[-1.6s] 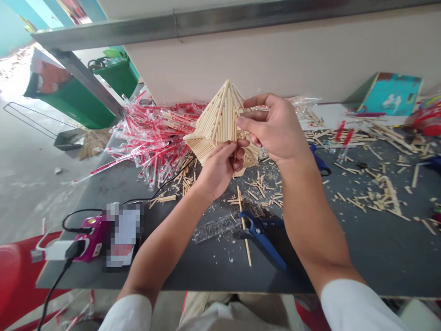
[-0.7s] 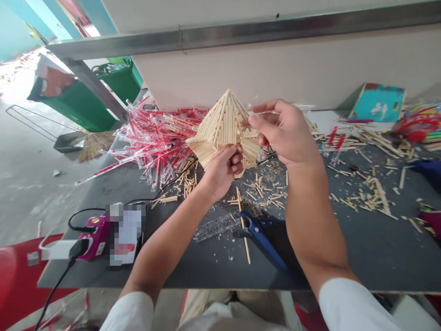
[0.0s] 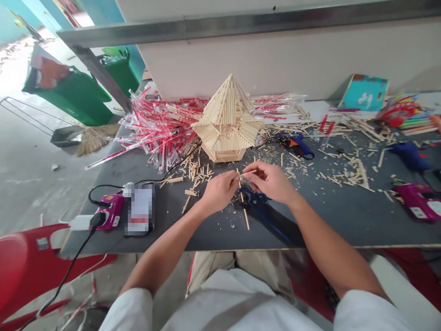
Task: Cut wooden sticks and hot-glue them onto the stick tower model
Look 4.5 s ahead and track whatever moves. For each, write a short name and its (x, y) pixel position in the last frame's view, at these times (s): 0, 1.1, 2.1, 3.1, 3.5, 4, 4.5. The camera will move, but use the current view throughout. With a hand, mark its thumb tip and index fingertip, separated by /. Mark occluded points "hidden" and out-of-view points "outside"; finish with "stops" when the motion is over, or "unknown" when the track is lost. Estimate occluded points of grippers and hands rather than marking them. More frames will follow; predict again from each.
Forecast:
blue-handled cutter: (265, 211) (265, 211) (265, 211) (274, 196) (260, 194) (253, 192) (250, 191)
left hand: (239, 178)/(236, 187) (238, 182)/(236, 189) (237, 179)/(238, 178) (233, 178)/(234, 178) (233, 181)/(236, 179) (238, 183)/(237, 183) (237, 184)/(237, 183)
right hand: (245, 175)/(245, 173) (242, 180)/(242, 182) (244, 178)/(243, 177) (276, 208)/(280, 191) (263, 202)/(261, 210) (257, 199)/(251, 203) (256, 200)/(253, 209)

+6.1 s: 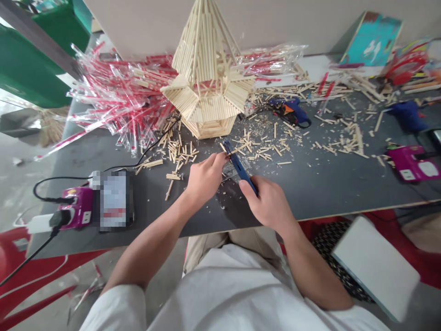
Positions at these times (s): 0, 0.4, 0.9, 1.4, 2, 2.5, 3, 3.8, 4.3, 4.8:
blue-handled cutter: (240, 169) (241, 170) (275, 166) (282, 177) stops
blue hot glue gun with orange trigger: (291, 110) (291, 110) (291, 110) (291, 110) (291, 110) (291, 110) (291, 110) (291, 110) (286, 105) (322, 27)
short wooden stick: (229, 154) (230, 155) hidden hidden (273, 100) (270, 105) (264, 106) (179, 82) (176, 99) (173, 100)
left hand: (222, 162)/(225, 158) (224, 161)/(226, 158) (220, 159)/(224, 156) (218, 154)/(221, 152) (219, 153)/(220, 154) (219, 153)/(221, 154) (244, 144)/(241, 117) (201, 90)/(189, 56) (200, 106)/(194, 75) (196, 99)/(188, 66)
right hand: (241, 181)/(249, 193) (242, 183)/(250, 192) (273, 180)/(283, 185) (288, 149)/(294, 148) (278, 98)/(273, 97) (276, 105)/(272, 106) (260, 118)/(262, 111) (288, 103)/(306, 100) (278, 115)/(293, 117) (311, 56)/(334, 29)

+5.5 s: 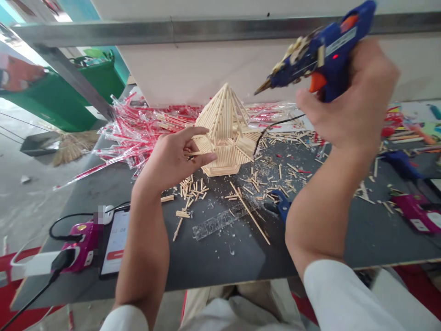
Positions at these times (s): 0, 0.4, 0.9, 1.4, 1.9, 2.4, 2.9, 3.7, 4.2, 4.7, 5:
blue hot glue gun with orange trigger: (325, 55) (288, 83) (278, 88) (277, 88) (279, 88) (279, 88) (282, 84) (284, 77) (315, 82) (299, 153) (311, 153)
short wooden stick: (194, 154) (192, 153) (195, 155) (196, 153) (196, 152) (196, 152) (195, 152) (195, 152) (193, 144) (209, 148) (216, 148)
right hand: (307, 93)/(314, 68) (288, 104)/(289, 95) (279, 106)/(281, 100) (277, 108)/(281, 101) (281, 107)/(278, 99) (281, 108)/(296, 99) (280, 104)/(284, 98) (278, 102)/(282, 87) (298, 108)/(311, 99) (294, 146)/(307, 144) (271, 144)/(269, 127)

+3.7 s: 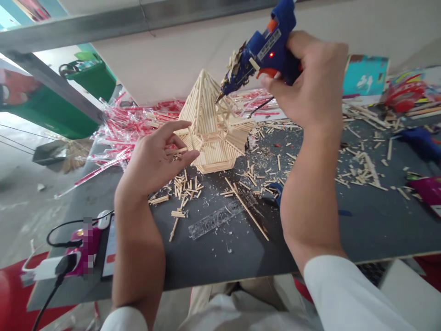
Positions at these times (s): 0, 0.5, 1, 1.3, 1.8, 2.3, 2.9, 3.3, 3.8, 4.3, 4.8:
blue hot glue gun with orange trigger: (265, 53) (308, 56) (296, 141) (302, 142) stops
short wooden stick: (176, 152) (170, 144) (188, 146) (196, 145) (209, 145) (218, 117) (218, 119) stops
short wooden stick: hidden hidden hidden hidden (197, 152) (156, 136) (146, 135) (146, 135) (148, 138) (151, 141) (156, 142)
left hand: (198, 155)/(192, 127) (191, 153)/(191, 120) (208, 146)/(209, 130) (214, 144)/(207, 144) (213, 149)/(211, 154) (179, 135)/(190, 132) (179, 130)/(167, 134) (186, 137)/(178, 142) (185, 137)/(182, 144) (185, 142)/(182, 147) (189, 144)/(186, 152)
right hand: (264, 85)/(266, 66) (290, 90)/(305, 77) (291, 134)/(305, 131) (257, 135)/(253, 117) (215, 156)/(206, 138) (220, 132)/(212, 107) (218, 134)/(211, 108) (217, 135)/(212, 107) (221, 132)/(212, 109) (220, 132)/(211, 106) (224, 133)/(214, 106)

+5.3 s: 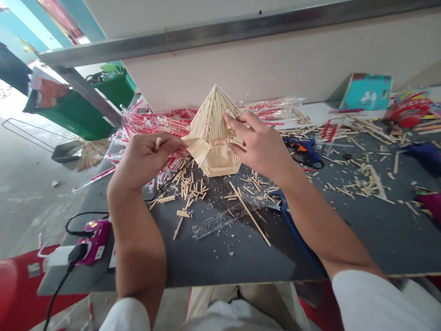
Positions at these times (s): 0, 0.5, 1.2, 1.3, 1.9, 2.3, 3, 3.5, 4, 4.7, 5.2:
short wooden stick: (158, 143) (151, 139) (171, 135) (180, 138) (189, 134) (191, 134) (191, 134) (189, 136) stops
left hand: (181, 142)/(188, 147) (181, 144)/(183, 138) (188, 140)/(189, 132) (192, 139)/(193, 129) (199, 136)/(200, 124) stops
right hand: (234, 143)/(223, 117) (226, 144)/(223, 111) (233, 126)/(236, 102) (229, 127)/(232, 103) (225, 123)/(231, 102) (222, 123)/(232, 110) (223, 124)/(232, 112) (222, 126)/(233, 117) (221, 128)/(230, 119) (225, 121)/(231, 117) (225, 115)/(236, 110)

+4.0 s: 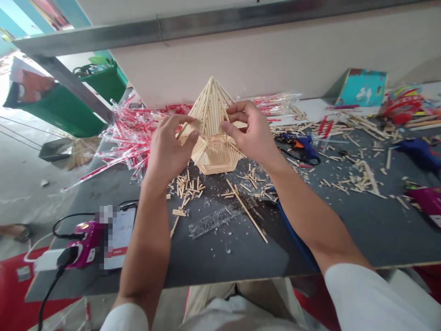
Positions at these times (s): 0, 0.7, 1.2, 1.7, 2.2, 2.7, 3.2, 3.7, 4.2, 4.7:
short wooden stick: (182, 131) (182, 130) (182, 130) (181, 130) (179, 131) (174, 132) (174, 133) (176, 135) (175, 135) (196, 135)
left hand: (195, 134)/(196, 121) (196, 133)/(197, 124) (197, 133)/(197, 123) (196, 132)/(197, 123) (194, 134)/(196, 126) (191, 136)/(194, 129) (190, 136)/(195, 132) (190, 136)/(194, 134) (191, 136)/(193, 135) (205, 133)/(210, 125)
right hand: (218, 124)/(228, 114) (222, 116)/(229, 112) (222, 111)/(234, 105) (220, 113)/(230, 111) (221, 126)/(228, 117) (227, 132)/(227, 116) (213, 139)/(210, 141) (210, 151)/(201, 140) (211, 164)/(206, 151) (242, 186)/(250, 183)

